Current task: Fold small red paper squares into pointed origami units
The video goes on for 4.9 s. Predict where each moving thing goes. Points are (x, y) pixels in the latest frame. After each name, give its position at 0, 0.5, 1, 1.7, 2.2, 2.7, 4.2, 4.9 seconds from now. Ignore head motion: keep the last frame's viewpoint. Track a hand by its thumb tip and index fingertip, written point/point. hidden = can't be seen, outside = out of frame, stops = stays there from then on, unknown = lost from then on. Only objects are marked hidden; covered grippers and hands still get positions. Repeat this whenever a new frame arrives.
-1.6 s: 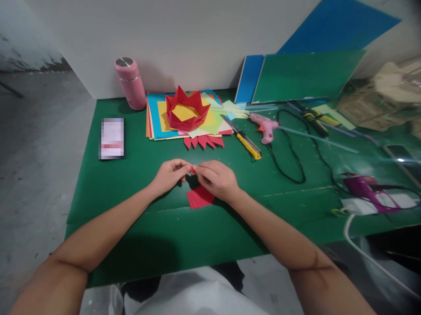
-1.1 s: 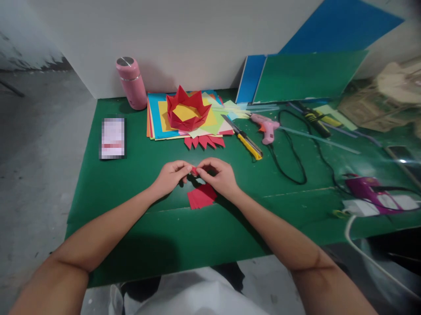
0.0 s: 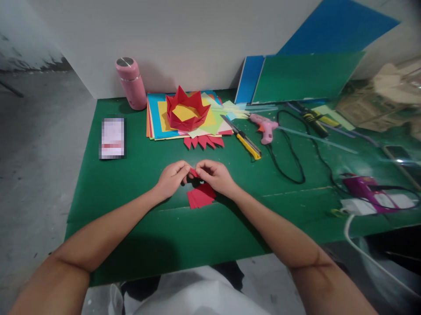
folded red paper unit: (193, 172) (195, 174) (194, 172) (192, 166) (192, 169) (194, 168) (197, 166) (198, 165)
right hand: (196, 170)/(197, 175) (197, 172)/(198, 175) (196, 170)/(195, 172) (196, 172)/(193, 172) (195, 171)/(192, 171) (196, 170)/(196, 172) (196, 169)/(201, 169) (198, 170)/(204, 158)

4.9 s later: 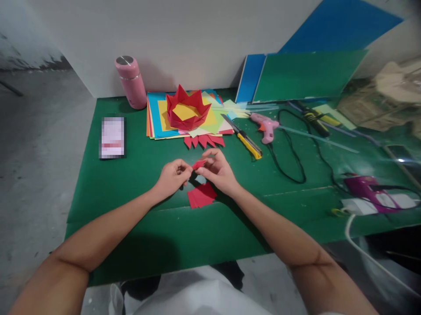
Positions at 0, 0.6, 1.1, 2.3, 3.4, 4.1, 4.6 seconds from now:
folded red paper unit: (199, 164) (202, 164) (201, 165) (198, 168) (196, 166) (181, 157) (178, 150)
left hand: (192, 170)/(190, 173) (196, 172)/(192, 176) (191, 171)/(193, 173) (195, 168)/(193, 173) (193, 168)/(193, 166) (178, 158)/(180, 159) (179, 161)/(180, 151)
right hand: (198, 170)/(204, 157) (199, 169)/(211, 161) (198, 168)/(210, 161) (201, 166)/(202, 164) (199, 166)/(196, 166) (200, 203)/(192, 186) (198, 196)/(192, 184)

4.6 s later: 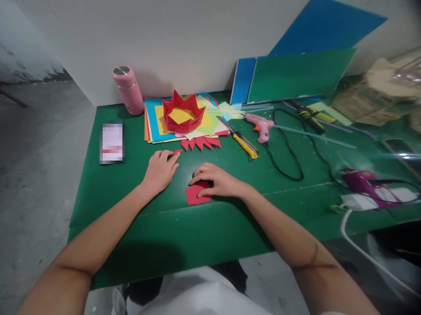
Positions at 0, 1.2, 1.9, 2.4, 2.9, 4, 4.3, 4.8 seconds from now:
small red paper square: (197, 193) (197, 193) (198, 191) (196, 187) (192, 174) (191, 169) (196, 168) (198, 168)
left hand: (177, 163)/(178, 154) (178, 163)/(179, 149) (177, 162)/(175, 148) (201, 198)/(201, 176) (191, 175)/(194, 166) (196, 177)/(191, 168) (195, 173)/(190, 169) (198, 177)/(192, 172)
right hand: (197, 197)/(190, 185) (194, 193)/(189, 190) (200, 202)/(192, 187) (197, 195)/(197, 184) (195, 175)/(192, 173) (196, 172)/(196, 173) (195, 173)/(202, 165) (197, 169)/(197, 157)

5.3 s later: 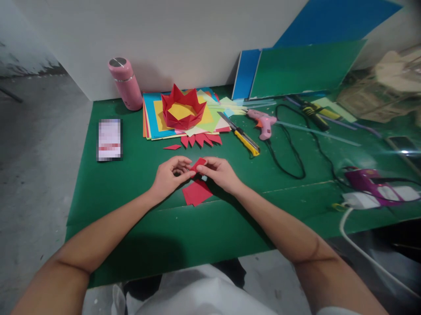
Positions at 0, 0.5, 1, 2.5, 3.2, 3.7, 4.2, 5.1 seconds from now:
small red paper square: (198, 164) (198, 164) (198, 165) (197, 168) (196, 168) (196, 168) (196, 170) (186, 173)
left hand: (196, 173)/(191, 163) (196, 173)/(191, 164) (195, 173)/(193, 166) (193, 169)/(195, 166) (192, 169)/(196, 167) (191, 168)/(194, 166) (191, 171)/(191, 171) (187, 173)/(189, 174)

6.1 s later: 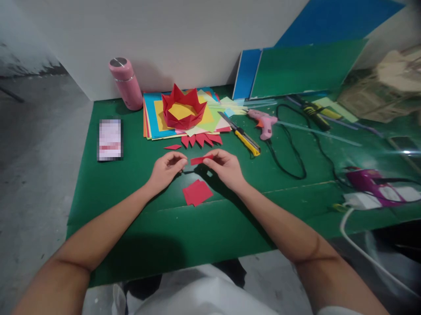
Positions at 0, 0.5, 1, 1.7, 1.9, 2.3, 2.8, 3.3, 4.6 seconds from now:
small red paper square: (199, 160) (197, 166) (195, 168) (195, 167) (195, 166) (192, 166) (196, 164) stops
left hand: (187, 159)/(184, 160) (195, 168)/(191, 165) (194, 168)/(193, 162) (193, 167)/(195, 161) (193, 166)/(194, 161) (190, 166)/(192, 162) (188, 168)/(193, 168) stops
right hand: (202, 159)/(205, 158) (199, 166)/(194, 159) (200, 165)/(193, 162) (202, 164)/(194, 161) (202, 164)/(193, 161) (198, 167)/(192, 167) (193, 172)/(193, 170) (193, 172)/(191, 174) (195, 168)/(198, 171)

